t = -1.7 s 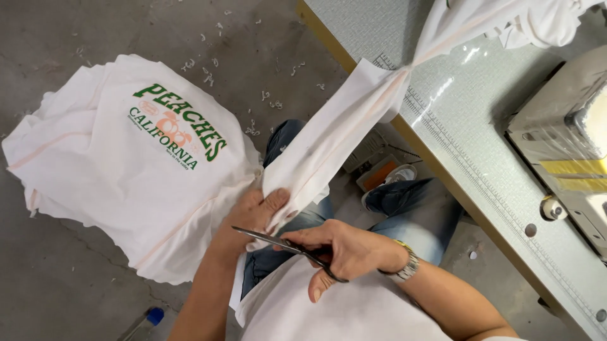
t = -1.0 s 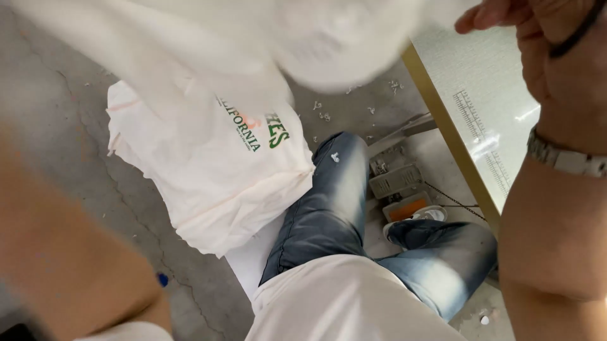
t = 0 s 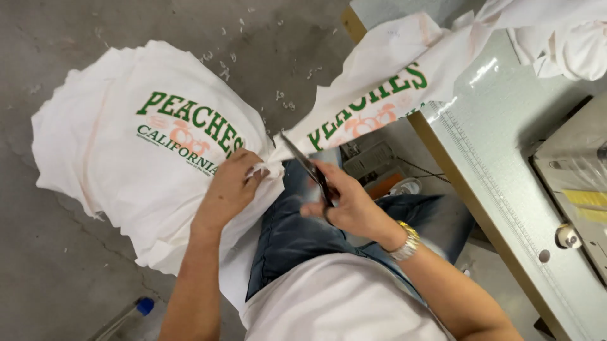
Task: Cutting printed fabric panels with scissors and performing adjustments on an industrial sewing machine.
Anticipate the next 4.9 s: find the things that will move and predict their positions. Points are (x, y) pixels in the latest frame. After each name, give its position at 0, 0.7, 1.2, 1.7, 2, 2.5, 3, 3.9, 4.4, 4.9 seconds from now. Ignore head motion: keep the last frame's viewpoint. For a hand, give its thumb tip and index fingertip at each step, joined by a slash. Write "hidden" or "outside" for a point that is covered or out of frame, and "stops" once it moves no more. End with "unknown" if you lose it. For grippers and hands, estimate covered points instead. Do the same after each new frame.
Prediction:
black-handled scissors: (311, 170) (277, 183) (404, 162) (476, 124) (473, 136) (434, 179) (347, 225) (315, 240) (452, 38) (261, 120)
white printed fabric panel: (161, 147) (172, 140) (183, 141) (183, 141) (183, 141) (183, 141) (183, 141) (183, 141) (183, 141) hidden
white printed fabric panel: (384, 90) (388, 87) (415, 71) (456, 120) (469, 126) (402, 150) (377, 146) (370, 153) (260, 129) (82, 162)
white printed fabric panel: (541, 14) (541, 14) (541, 14) (541, 14) (541, 14) (532, 33) (524, 49) (512, 49) (442, 47) (339, 43)
left hand: (263, 172)/(265, 172) (256, 182)/(263, 183) (352, 84)/(350, 67) (349, 174)/(348, 170) (399, 147)/(394, 124) (329, 159)/(326, 158) (295, 199)/(289, 203) (319, 204)/(314, 205) (117, 93)/(90, 88) outside/(41, 293)
right hand: (304, 208)/(305, 166) (273, 217)/(265, 180) (382, 170)/(384, 148) (439, 144)/(441, 119) (426, 161)/(432, 136) (406, 185)/(416, 176) (356, 270)/(324, 212) (333, 291)/(295, 245) (449, 79)/(429, 51) (277, 145)/(273, 143)

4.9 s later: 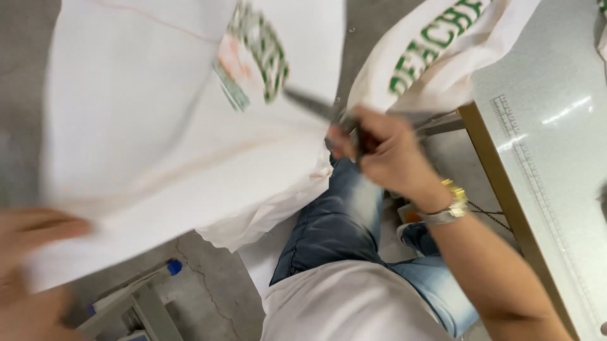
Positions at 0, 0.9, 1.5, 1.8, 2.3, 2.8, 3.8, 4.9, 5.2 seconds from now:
black-handled scissors: (334, 116) (343, 148) (341, 187) (323, 169) (394, 191) (505, 144) (521, 232) (395, 188) (381, 216)
white printed fabric panel: (190, 123) (212, 135) (305, 116) (330, 114) (386, 116) stops
white printed fabric panel: (441, 52) (419, 86) (410, 94) (410, 90) (424, 74) (384, 129) (389, 195) (380, 149) (420, 174)
white printed fabric panel: hidden outside outside outside outside outside (589, 74) (603, 74) (603, 74)
left hand: (95, 270)/(121, 228) (318, 172)/(326, 163) (315, 167)/(315, 168) (314, 166)/(311, 171) (396, 101)/(373, 32) (414, 212)/(433, 184) (321, 168)/(328, 157) (291, 184)/(304, 170) unknown
right hand: (343, 142)/(341, 139) (331, 166)/(339, 154) (345, 205)/(329, 186) (323, 205)/(319, 168) (379, 216)/(374, 177) (482, 162)/(471, 133) (489, 238)/(486, 228) (392, 205)/(400, 190) (404, 222)/(396, 190)

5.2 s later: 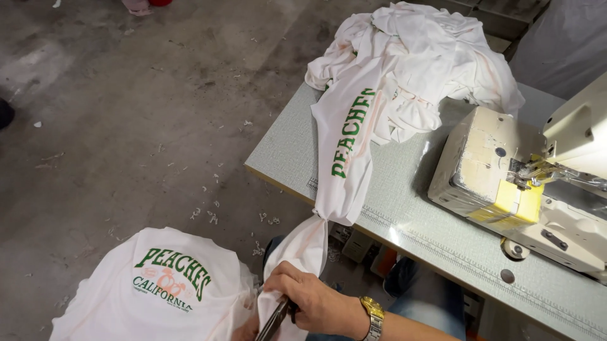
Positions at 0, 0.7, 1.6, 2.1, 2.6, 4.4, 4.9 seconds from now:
black-handled scissors: (275, 318) (334, 226) (300, 304) (272, 325) (289, 280) hidden (288, 195)
white printed fabric panel: (296, 260) (266, 269) (294, 261) (294, 263) (290, 278) hidden (181, 306)
right hand: (302, 307)/(269, 292) (297, 248)/(297, 243) (297, 309)/(287, 312) (284, 328)/(259, 302) (299, 326)/(280, 269) unknown

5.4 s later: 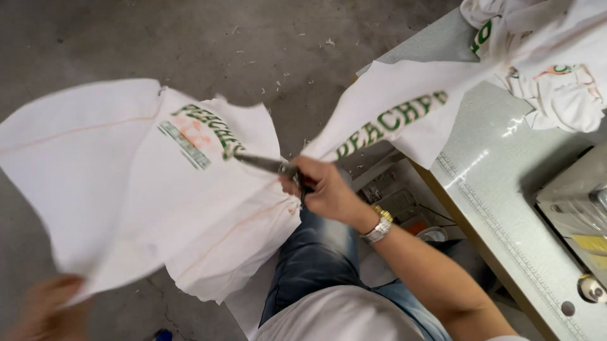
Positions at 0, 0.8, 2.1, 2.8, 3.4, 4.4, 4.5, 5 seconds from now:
black-handled scissors: (280, 169) (296, 178) (299, 208) (451, 170) (449, 185) (565, 231) (563, 236) (551, 242)
white printed fabric panel: (142, 170) (223, 154) (229, 165) (252, 173) stops
white printed fabric panel: (398, 114) (393, 124) (405, 118) (427, 112) (442, 170) (438, 189) (438, 189) (447, 201)
white printed fabric panel: (550, 33) outside outside outside outside outside outside (605, 55)
left hand: (111, 316)/(114, 282) (283, 201)/(284, 205) (285, 206)/(282, 196) (380, 156)/(391, 143) (418, 162)/(426, 159) (363, 203)/(362, 199) (352, 186)/(352, 176) (353, 210)/(363, 212)
right hand: (291, 187)/(285, 180) (295, 201)/(297, 185) (305, 233)/(293, 199) (408, 174)/(421, 165) (421, 187)/(420, 189) (516, 221)/(512, 223) (527, 223)/(526, 222) (525, 234)/(528, 229)

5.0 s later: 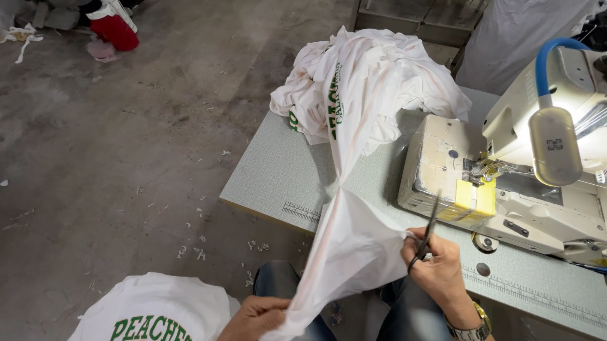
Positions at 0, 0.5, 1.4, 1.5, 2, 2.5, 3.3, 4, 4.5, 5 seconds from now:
black-handled scissors: (426, 237) (391, 251) (328, 259) (333, 257) (364, 237) outside outside outside (278, 184) (202, 297)
white printed fabric panel: (346, 251) (328, 259) (327, 251) (325, 252) (319, 265) (323, 251) (323, 260) (323, 262) (217, 320) outside
white printed fabric panel: (353, 109) (343, 160) (343, 160) (343, 160) (343, 160) (343, 160) (343, 160) (343, 160) (343, 160) (259, 217)
left hand: (285, 309)/(298, 302) (283, 295)/(293, 290) (306, 309)/(301, 278) (298, 314)/(292, 286) (276, 332)/outside (292, 340)/(294, 323) (288, 339)/(302, 329) (309, 338)/outside outside/(100, 339) outside
right hand: (408, 242)/(407, 236) (374, 259)/(376, 238) (313, 281)/(322, 284) (316, 279)/(325, 281) (337, 256)/(342, 246) outside outside outside (302, 207)/(289, 201) (201, 326)/(201, 315)

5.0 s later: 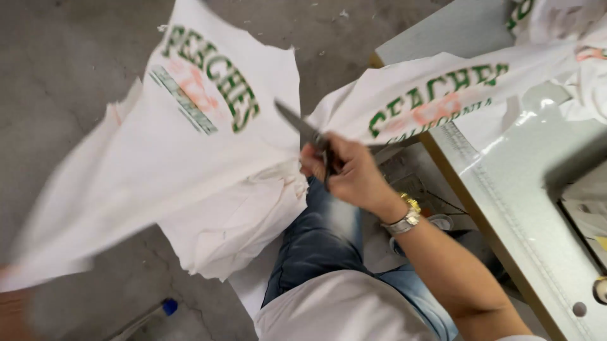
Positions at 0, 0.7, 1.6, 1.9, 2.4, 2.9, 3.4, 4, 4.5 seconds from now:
black-handled scissors: (315, 139) (330, 208) (379, 127) (386, 57) outside (594, 293) (532, 267) (451, 264) (465, 193)
white printed fabric panel: (180, 137) (201, 163) (210, 158) (202, 168) (227, 163) stops
white printed fabric panel: (427, 99) (422, 120) (455, 103) (455, 103) (455, 103) (483, 172) (441, 187) (435, 164) (435, 177)
white printed fabric panel: hidden (604, 53) (604, 53) (604, 53) (604, 53) outside outside outside outside
left hand: (60, 286)/(43, 269) (290, 186)/(291, 187) (278, 226)/(273, 213) (291, 248)/(291, 225) (315, 222)/(316, 205) (396, 149)/(385, 113) (389, 190)/(392, 185) (354, 201)/(341, 196) (378, 260)/(378, 253)
right hand: (300, 164)/(303, 154) (318, 243)/(321, 195) (370, 131)/(375, 99) (408, 88)/(407, 77) (527, 190)/(523, 162) (538, 287)/(531, 283) (530, 307)/(506, 274) (454, 316)/(431, 232) (428, 212)/(441, 205)

